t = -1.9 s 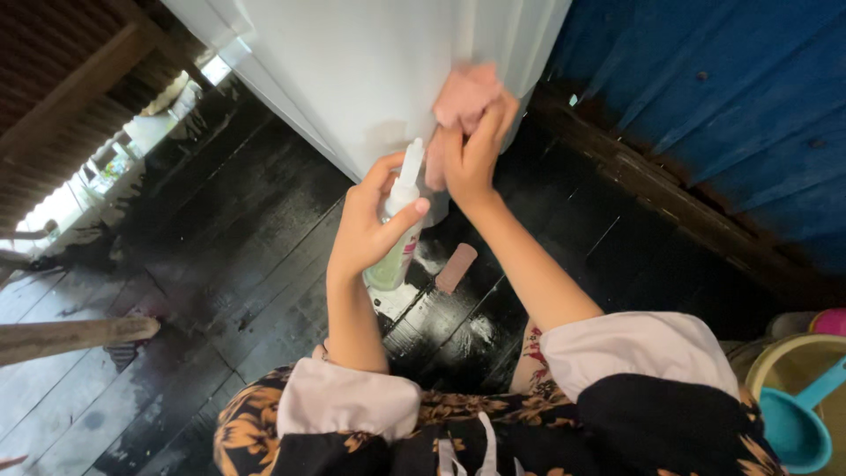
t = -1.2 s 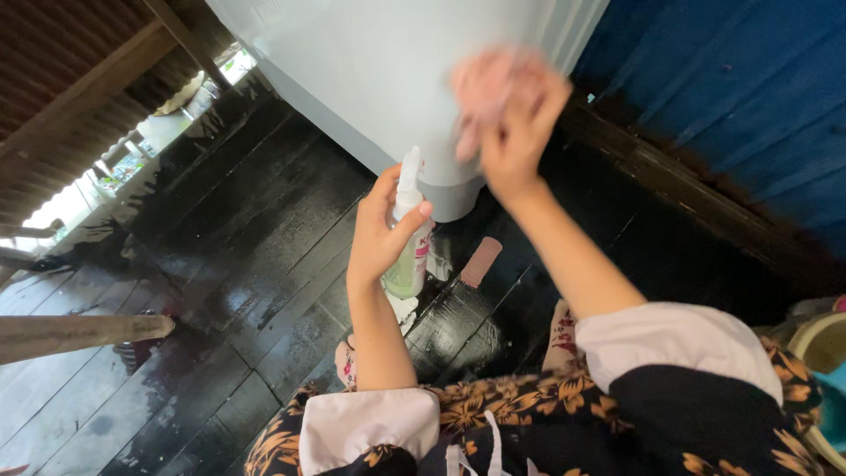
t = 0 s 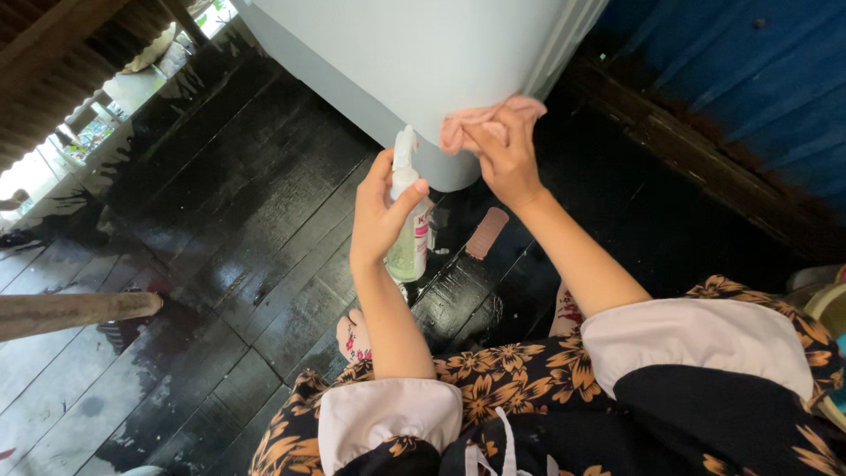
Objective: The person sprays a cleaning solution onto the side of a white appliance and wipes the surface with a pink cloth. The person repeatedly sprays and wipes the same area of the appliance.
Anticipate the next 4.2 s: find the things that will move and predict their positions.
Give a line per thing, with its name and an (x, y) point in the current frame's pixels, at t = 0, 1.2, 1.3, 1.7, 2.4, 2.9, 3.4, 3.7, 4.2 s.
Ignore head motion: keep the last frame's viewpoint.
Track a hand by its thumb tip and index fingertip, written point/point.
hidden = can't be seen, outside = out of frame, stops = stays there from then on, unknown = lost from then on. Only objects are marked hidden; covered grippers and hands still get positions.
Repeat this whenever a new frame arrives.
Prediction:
clear spray bottle with white trigger: (407, 214) (407, 218) (406, 217) (399, 217) (372, 222) (369, 231) (375, 241) stops
pink cloth: (486, 123) (504, 91) (491, 123) (482, 136) (416, 129) (477, 157) (405, 154) (441, 182) (406, 158)
left hand: (427, 181)/(415, 147) (426, 187)/(416, 150) (423, 187)/(413, 152) (413, 186)/(401, 152) (377, 190)/(365, 160) (379, 202)/(373, 178) (381, 216)/(376, 193) stops
right hand: (478, 138)/(467, 124) (501, 118)/(488, 98) (484, 141)/(469, 130) (476, 161)/(464, 142) (387, 146)/(373, 129) (475, 184)/(461, 178) (407, 176)/(403, 164) (416, 195)/(410, 195) (380, 168)/(385, 173)

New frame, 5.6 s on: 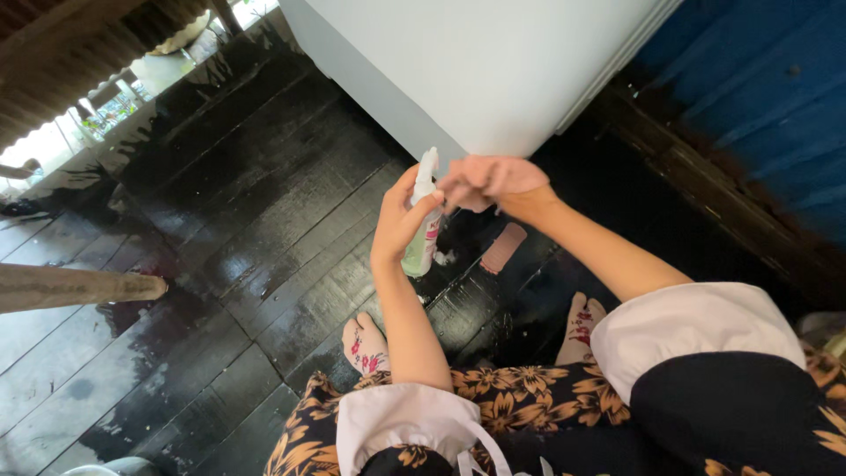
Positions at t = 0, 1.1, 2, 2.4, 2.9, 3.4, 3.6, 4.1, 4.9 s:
clear spray bottle with white trigger: (423, 219) (462, 208) (454, 208) (446, 207) (457, 208) (447, 204) (439, 189) (430, 155) (425, 158)
pink cloth: (492, 178) (539, 123) (535, 84) (489, 136) (553, 32) (528, 105) (583, 24) (510, 59) (507, 4)
left hand: (442, 196)/(436, 164) (472, 173)/(463, 147) (463, 173)/(453, 142) (454, 171)/(441, 134) (468, 174)/(457, 135) (459, 166)/(447, 125) (457, 151)/(445, 100) (445, 110)/(434, 49) (441, 125)/(430, 60)
right hand: (469, 190)/(455, 188) (507, 128)/(534, 85) (506, 84)/(518, 52) (480, 157)/(468, 133) (552, 65)/(553, 28) (538, 124)/(536, 113) (582, 41)/(585, 25) (516, 83)/(523, 81) (487, 21)/outside

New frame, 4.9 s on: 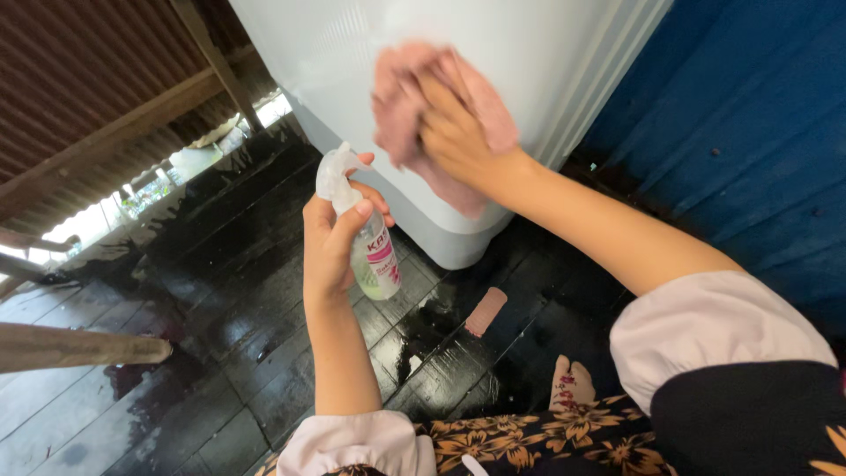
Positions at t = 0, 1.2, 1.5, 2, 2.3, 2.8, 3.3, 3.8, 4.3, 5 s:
clear spray bottle with white trigger: (365, 230) (371, 227) (388, 229) (426, 240) (430, 232) (441, 222) (443, 211) (456, 226) (465, 235) (468, 249)
pink cloth: (440, 112) (491, 171) (575, 72) (499, 206) (511, 146) (505, 146) (491, 171) (552, 112) (495, 209) (525, 210)
left hand: (370, 205)/(368, 158) (380, 203)/(380, 160) (406, 215)/(404, 171) (451, 229)/(447, 186) (459, 225)/(452, 178) (468, 212)/(463, 171) (467, 195)/(461, 155) (480, 214)/(475, 169) (490, 222)/(484, 182) (490, 241)/(486, 202)
right hand: (426, 125)/(423, 97) (466, 157)/(453, 138) (496, 97)/(492, 72) (467, 175)/(464, 156) (468, 154)/(466, 134) (476, 147)/(476, 128) (466, 168)/(467, 153) (529, 113)/(526, 103) (480, 193)/(474, 184) (525, 186)/(517, 180)

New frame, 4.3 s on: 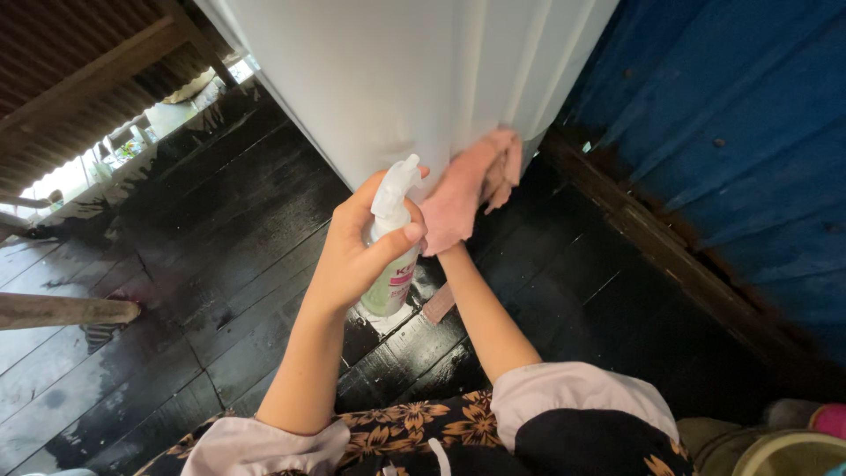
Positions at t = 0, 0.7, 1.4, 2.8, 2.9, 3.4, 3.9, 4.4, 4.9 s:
clear spray bottle with white trigger: (391, 245) (403, 255) (418, 260) (428, 262) (429, 263) (430, 263) (435, 220) (445, 193) (406, 210)
pink cloth: (469, 185) (507, 186) (515, 175) (492, 185) (506, 172) (493, 189) (539, 116) (508, 164) (576, 44)
left hand: (419, 231)/(423, 177) (428, 247)/(432, 196) (446, 253)/(447, 205) (456, 254)/(459, 206) (456, 256)/(461, 208) (458, 250)/(460, 209) (472, 208)/(470, 152) (483, 176)/(480, 105) (440, 195)/(436, 114)
right hand: (452, 167)/(448, 154) (507, 158)/(502, 149) (512, 148)/(511, 142) (487, 173)/(480, 170) (504, 155)/(494, 153) (494, 168)/(483, 166) (494, 118)/(491, 90) (419, 181)/(416, 146) (489, 114)/(519, 70)

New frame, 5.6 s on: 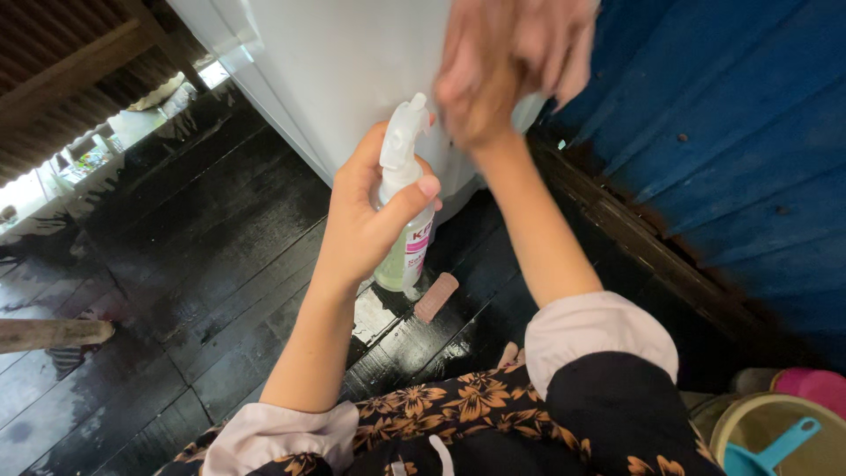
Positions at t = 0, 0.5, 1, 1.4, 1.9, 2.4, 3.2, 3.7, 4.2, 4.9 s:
clear spray bottle with white trigger: (403, 206) (403, 197) (402, 186) (398, 187) (404, 186) (387, 198) (416, 199) (432, 196) (447, 199) (442, 199)
pink cloth: (525, 46) (510, 78) (593, 11) (540, 22) outside outside outside (524, 104) (583, 26) (519, 109)
left hand: (434, 186)/(429, 123) (431, 173)/(425, 111) (433, 164)/(425, 95) (427, 159)/(420, 94) (436, 158)/(428, 92) (414, 173)/(404, 107) (443, 171)/(435, 102) (457, 166)/(451, 105) (472, 174)/(468, 115) (470, 179)/(465, 124)
right hand: (470, 86)/(506, 25) (478, 92)/(513, 33) outside (511, 38)/outside outside outside outside (485, 130)/(506, 71) (545, 24)/outside (492, 123)/(520, 82)

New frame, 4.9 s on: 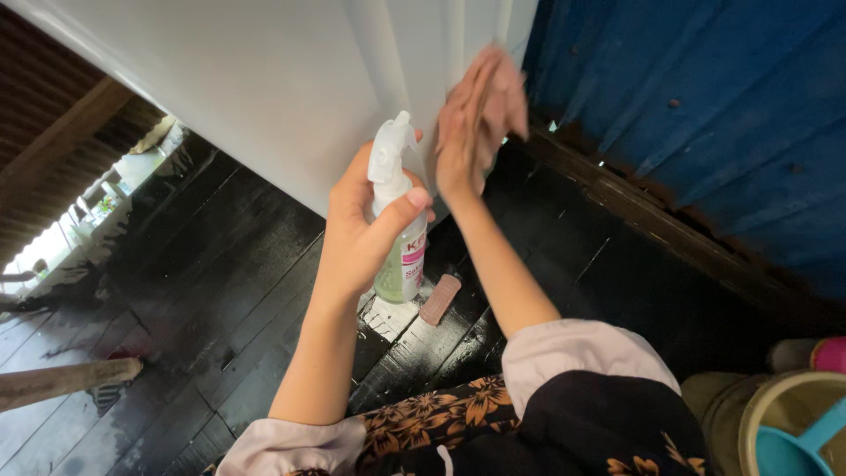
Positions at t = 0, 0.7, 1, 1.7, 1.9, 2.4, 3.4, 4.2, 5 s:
clear spray bottle with white trigger: (398, 219) (404, 207) (413, 208) (410, 219) (412, 220) (410, 223) (411, 223) (418, 237) (421, 245)
pink cloth: (490, 103) (498, 130) (474, 152) (488, 142) (475, 153) (498, 125) (483, 139) (454, 194) (469, 200)
left hand: (423, 196)/(415, 137) (428, 185)/(424, 141) (435, 188)/(431, 147) (433, 199)/(429, 159) (434, 202)/(432, 163) (433, 205)/(430, 165) (434, 207)/(431, 165) (443, 222)/(439, 191) (443, 236)/(442, 198)
right hand: (462, 122)/(489, 73) (513, 101)/(523, 85) (478, 149)/(482, 134) (504, 119)/(511, 102) (460, 158)/(476, 136) (464, 149)/(472, 125) (465, 150)/(481, 121) (427, 201)/(435, 184) (471, 198)/(460, 195)

